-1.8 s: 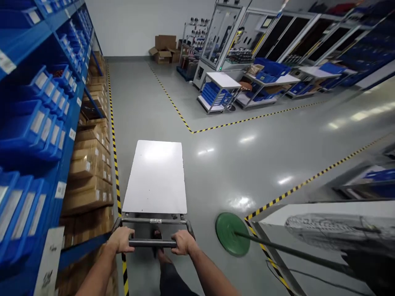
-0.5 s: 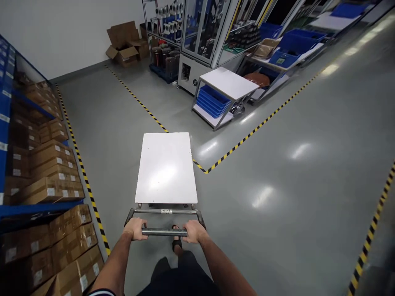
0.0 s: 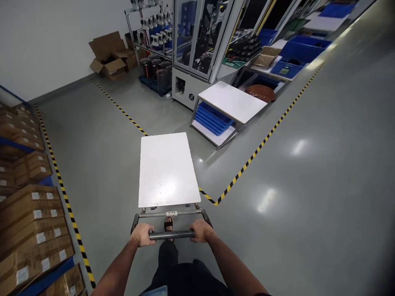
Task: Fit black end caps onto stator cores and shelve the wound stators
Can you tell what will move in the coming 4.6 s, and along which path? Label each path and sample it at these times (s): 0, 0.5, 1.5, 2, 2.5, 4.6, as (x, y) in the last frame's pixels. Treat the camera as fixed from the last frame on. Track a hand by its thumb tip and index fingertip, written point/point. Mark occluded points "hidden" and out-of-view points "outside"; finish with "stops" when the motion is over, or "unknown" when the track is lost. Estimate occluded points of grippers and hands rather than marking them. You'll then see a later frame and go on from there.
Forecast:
white-topped metal push cart: (168, 175) (170, 127) (170, 67) (170, 81) (171, 92) (171, 92)
shallow blue plastic tray with white label: (214, 114) (214, 114) (214, 114) hidden hidden (269, 118)
left hand: (155, 241)/(153, 234) (170, 163)/(168, 162) (181, 87)/(178, 88) unknown
right hand: (190, 238)/(194, 233) (194, 156)/(196, 154) (233, 90)/(234, 94) unknown

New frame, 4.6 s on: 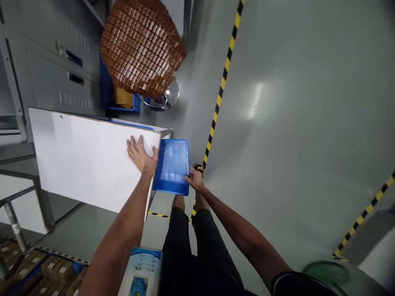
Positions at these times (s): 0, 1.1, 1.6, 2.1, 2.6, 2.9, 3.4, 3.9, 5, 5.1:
shallow blue plastic tray with white label: (171, 166) hidden outside outside hidden outside hidden hidden outside outside
left hand: (153, 148)/(139, 138) (243, 277)/(229, 251) unknown

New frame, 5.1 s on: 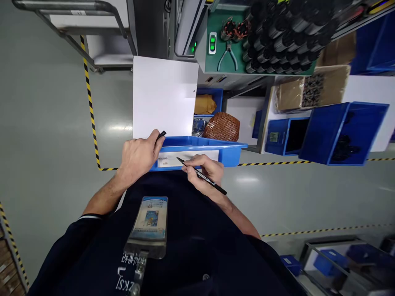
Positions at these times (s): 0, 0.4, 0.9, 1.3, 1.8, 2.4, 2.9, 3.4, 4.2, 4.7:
black marker pen: (202, 176) (196, 171) (191, 172) (190, 170) (188, 171) (189, 175) (191, 176) (200, 177) (202, 174) (203, 174)
right hand: (187, 165)/(186, 166) (178, 161)/(183, 165) (175, 157)/(184, 167) (173, 157)/(181, 167) (172, 157)/(180, 167) (173, 160)/(183, 171) (175, 160)/(185, 171) (181, 160)/(192, 172) (185, 158)/(197, 170) (186, 159)/(195, 170)

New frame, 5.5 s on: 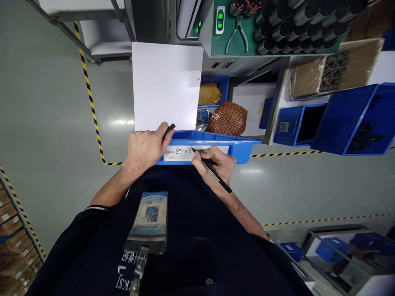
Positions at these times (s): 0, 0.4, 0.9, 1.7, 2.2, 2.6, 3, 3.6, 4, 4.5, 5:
black marker pen: (212, 170) (216, 170) (231, 176) (229, 169) (226, 168) (225, 169) (229, 171) (225, 173) (247, 182) (254, 168) (256, 167)
right hand: (195, 152)/(206, 165) (199, 154)/(209, 167) (207, 158)/(219, 169) (210, 152)/(220, 165) (207, 152)/(218, 164) (208, 152)/(220, 165) (210, 153)/(221, 165) (210, 154)/(221, 165) (217, 162)/(232, 171) (230, 153)/(239, 163) (232, 152)/(241, 162)

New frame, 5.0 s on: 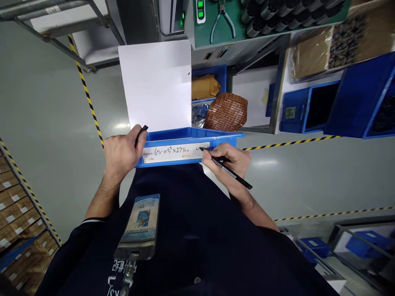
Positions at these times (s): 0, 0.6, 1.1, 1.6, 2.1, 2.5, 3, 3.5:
shallow blue plastic tray with white label: (178, 146) (178, 144) (175, 145) (165, 150) (160, 155) (130, 164) (148, 104) (159, 96)
black marker pen: (226, 169) (230, 170) (228, 156) (183, 155) (159, 168) (190, 159) (186, 154) (208, 171)
black marker cap: (143, 131) (143, 130) (144, 138) (144, 145) (139, 167) (170, 152) (173, 151) (199, 171)
left hand: (142, 132)/(138, 137) (143, 130)/(138, 136) (149, 138)/(147, 133) (150, 152)/(148, 139) (144, 177)/(143, 161) (149, 160)/(134, 159) (154, 145)/(147, 147) (158, 142)/(156, 139)
right hand: (202, 153)/(212, 164) (204, 154)/(218, 164) (204, 151)/(210, 152) (164, 151)/(172, 154) (143, 174)/(147, 172) (185, 157)/(181, 154) (176, 153)/(178, 152) (203, 167)/(203, 169)

